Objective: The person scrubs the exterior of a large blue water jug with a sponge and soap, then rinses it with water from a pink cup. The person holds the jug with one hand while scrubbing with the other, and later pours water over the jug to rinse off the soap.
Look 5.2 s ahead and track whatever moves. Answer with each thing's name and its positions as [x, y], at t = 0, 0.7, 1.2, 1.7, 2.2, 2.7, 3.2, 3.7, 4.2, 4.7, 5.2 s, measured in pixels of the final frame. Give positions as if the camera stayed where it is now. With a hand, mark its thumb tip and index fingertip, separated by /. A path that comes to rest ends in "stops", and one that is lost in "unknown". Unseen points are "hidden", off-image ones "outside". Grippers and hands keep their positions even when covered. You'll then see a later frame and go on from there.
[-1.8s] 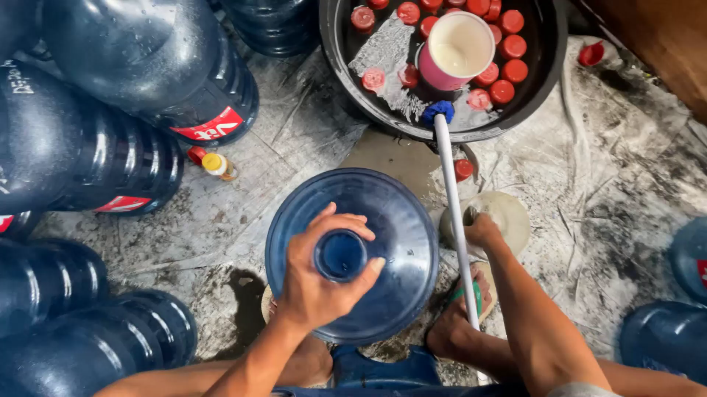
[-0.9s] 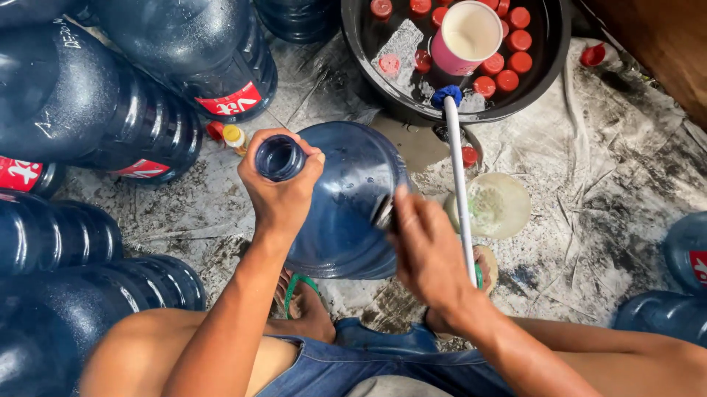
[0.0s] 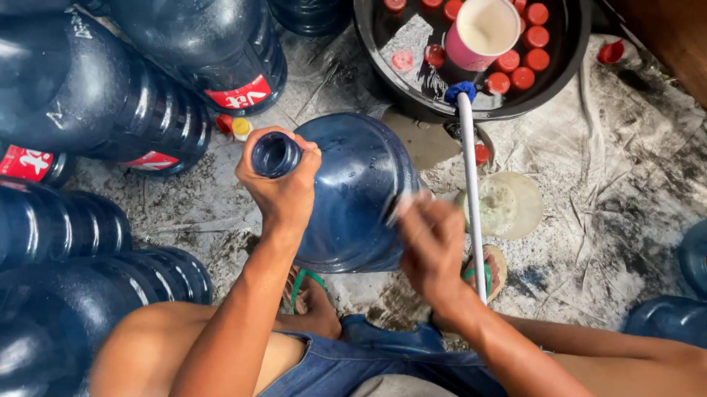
large blue water jug: [340, 192] [337, 196] [337, 201] [343, 215] [352, 222] [350, 224] [353, 225] [349, 222] [351, 227] [354, 241] [343, 221]
dark scrubbing sponge: [395, 208] [354, 208] [406, 170] [385, 232] [406, 169] [379, 207] [420, 211] [427, 191] [402, 186] [378, 191] [373, 232]
left hand: [316, 149]/[297, 141] [323, 159]/[303, 152] [321, 164]/[302, 158] [322, 185]/[306, 176] [343, 198]/[333, 186] [343, 199]/[333, 190] [335, 197]/[323, 189] [322, 194]/[308, 186] [342, 203]/[325, 198] [361, 227]/[345, 214] [331, 196]/[312, 187]
right hand: [403, 225]/[382, 213] [376, 224]/[347, 214] [423, 199]/[409, 171] [422, 273]/[390, 243] [423, 218]/[405, 164] [394, 249]/[377, 204] [429, 244]/[432, 204] [427, 218]/[431, 184] [417, 226]/[400, 185] [398, 244]/[366, 193] [401, 283]/[369, 238]

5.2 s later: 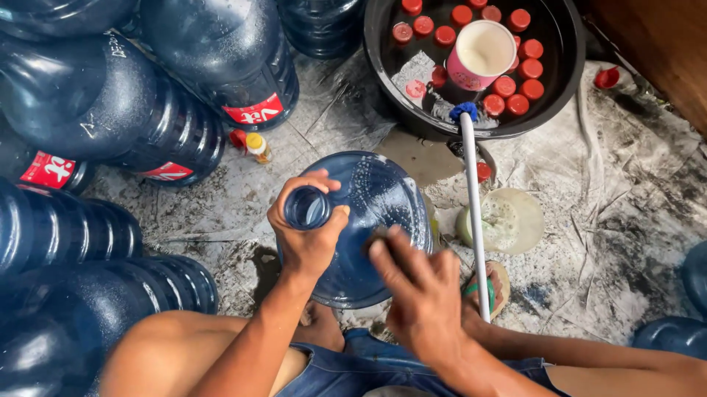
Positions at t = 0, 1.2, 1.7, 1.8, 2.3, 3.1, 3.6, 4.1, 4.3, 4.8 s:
large blue water jug: [352, 228] [363, 237] [357, 242] [358, 250] [363, 255] [362, 252] [366, 260] [369, 271] [366, 271] [354, 259]
dark scrubbing sponge: [380, 240] [417, 199] [378, 269] [397, 243] [421, 215] [386, 278] [429, 226] [399, 214] [401, 211] [419, 251]
left hand: [342, 205]/[325, 196] [329, 186]/[306, 177] [320, 195]/[305, 189] [328, 198]/[313, 193] [336, 208]/[315, 195] [325, 225]/[312, 200] [336, 234]/[326, 211] [363, 248]/[349, 224] [351, 247]/[342, 223] [325, 208]/[306, 196]
right hand: [406, 290]/[377, 245] [429, 240]/[419, 197] [418, 300]/[382, 275] [419, 281]/[402, 245] [437, 256]/[424, 216] [427, 310]/[390, 284] [454, 265]/[431, 224] [424, 270]/[388, 216] [429, 260]/[397, 205] [425, 291]/[423, 258]

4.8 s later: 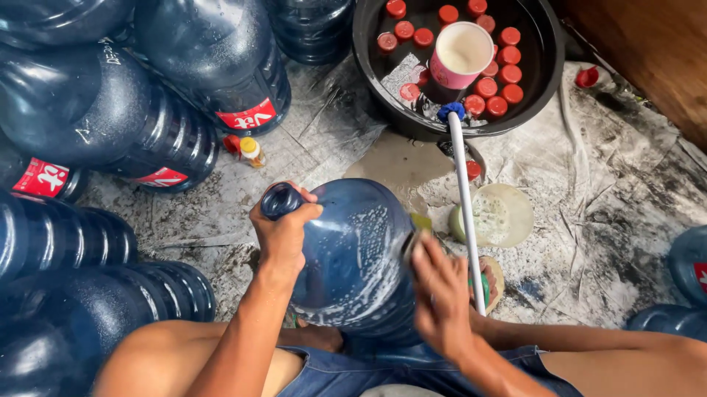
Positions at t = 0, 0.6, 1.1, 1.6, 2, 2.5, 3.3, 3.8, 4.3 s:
dark scrubbing sponge: [413, 245] [410, 221] [382, 267] [408, 266] [397, 278] [400, 224] [358, 218] [410, 234] [387, 292]
left hand: [321, 206]/[303, 194] [320, 210]/[305, 194] [309, 213]/[294, 197] [312, 220]/[300, 197] [314, 226]/[305, 202] [320, 197]/[298, 194] [335, 203]/[315, 194] [318, 209]/[301, 197] [312, 214]/[298, 198]
right hand: [421, 284]/[417, 250] [434, 255]/[411, 219] [419, 308]/[386, 269] [417, 298]/[412, 269] [420, 309]/[401, 279] [428, 258]/[406, 220] [392, 263]/[341, 217] [425, 271]/[417, 236] [411, 323]/[390, 298]

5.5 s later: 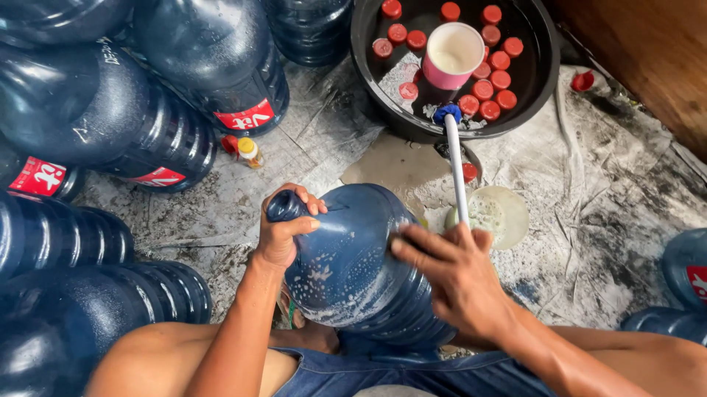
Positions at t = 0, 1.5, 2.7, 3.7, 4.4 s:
dark scrubbing sponge: [399, 237] [398, 222] [398, 206] [392, 242] [410, 234]
left hand: [316, 224]/[306, 203] [307, 213]/[292, 202] [319, 223]/[302, 202] [318, 199]/[298, 200] [321, 209]/[308, 195]
right hand: [443, 280]/[394, 239] [415, 262]/[400, 222] [425, 234]/[397, 203] [418, 280]/[397, 241] [431, 276]/[414, 238]

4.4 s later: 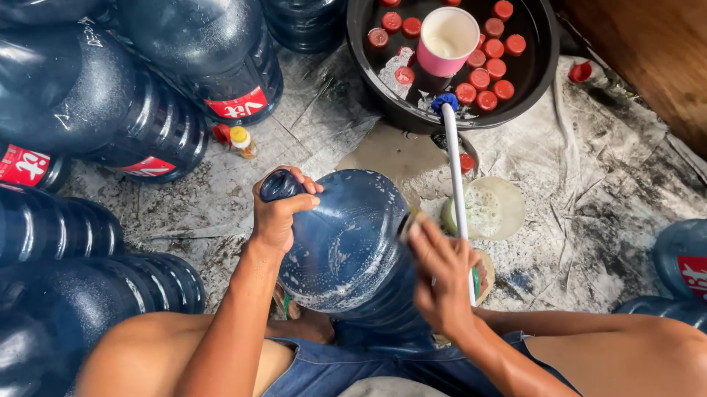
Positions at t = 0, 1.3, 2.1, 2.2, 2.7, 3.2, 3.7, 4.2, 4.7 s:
large blue water jug: [355, 247] [363, 251] [342, 245] [342, 243] [352, 250] [362, 251] [350, 245] [375, 251] [357, 234]
dark scrubbing sponge: [408, 225] [364, 182] [396, 207] [383, 255] [407, 218] [415, 189] [406, 228] [355, 165] [483, 182]
left hand: [316, 200]/[303, 185] [354, 217]/[336, 194] [315, 177]/[293, 177] [307, 181]/[289, 183] [311, 200]/[295, 188] [335, 212]/[314, 195] [326, 210]/[306, 195] [354, 205]/[335, 178] [310, 171]/[283, 181]
right hand: [429, 268]/[413, 229] [386, 230]/[357, 183] [404, 242]/[398, 202] [397, 280]/[386, 257] [415, 247]/[413, 214] [420, 212]/[408, 178] [430, 269]/[401, 226] [366, 178]/[345, 166] [488, 200]/[475, 175]

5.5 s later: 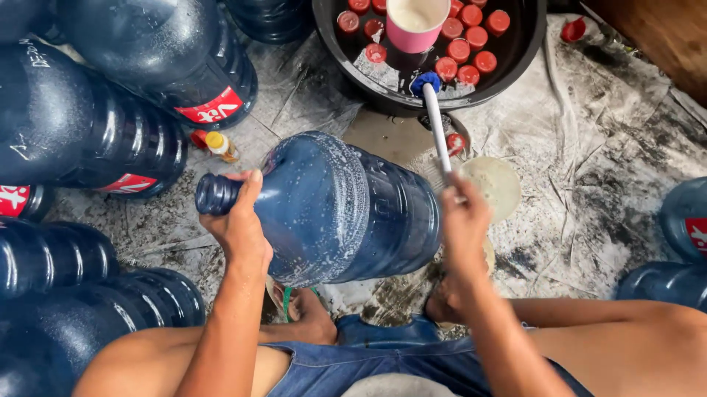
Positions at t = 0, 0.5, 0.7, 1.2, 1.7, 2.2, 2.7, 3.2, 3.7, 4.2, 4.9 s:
dark scrubbing sponge: [454, 184] [380, 179] [384, 235] [389, 195] [395, 181] [411, 178] [414, 197] [412, 198] [394, 226] [393, 220] [399, 200]
left hand: [262, 173]/[241, 182] [249, 187]/[237, 197] [239, 188]/[226, 197] [264, 188]/[249, 199] [284, 203]/[258, 203] [301, 211]/[275, 202] [269, 181]/[254, 190] [283, 199]/[265, 197] [262, 173]/[250, 183] [277, 194]/[245, 188] [271, 187]/[243, 190]
right hand: [441, 193]/[441, 169] [385, 213]/[387, 182] [375, 261]/[388, 233] [385, 226]/[394, 194] [392, 214]/[397, 180] [407, 204]/[417, 173] [408, 230]/[411, 196] [417, 231]/[418, 192] [407, 259]/[402, 222] [398, 254]/[400, 217] [410, 237]/[401, 198]

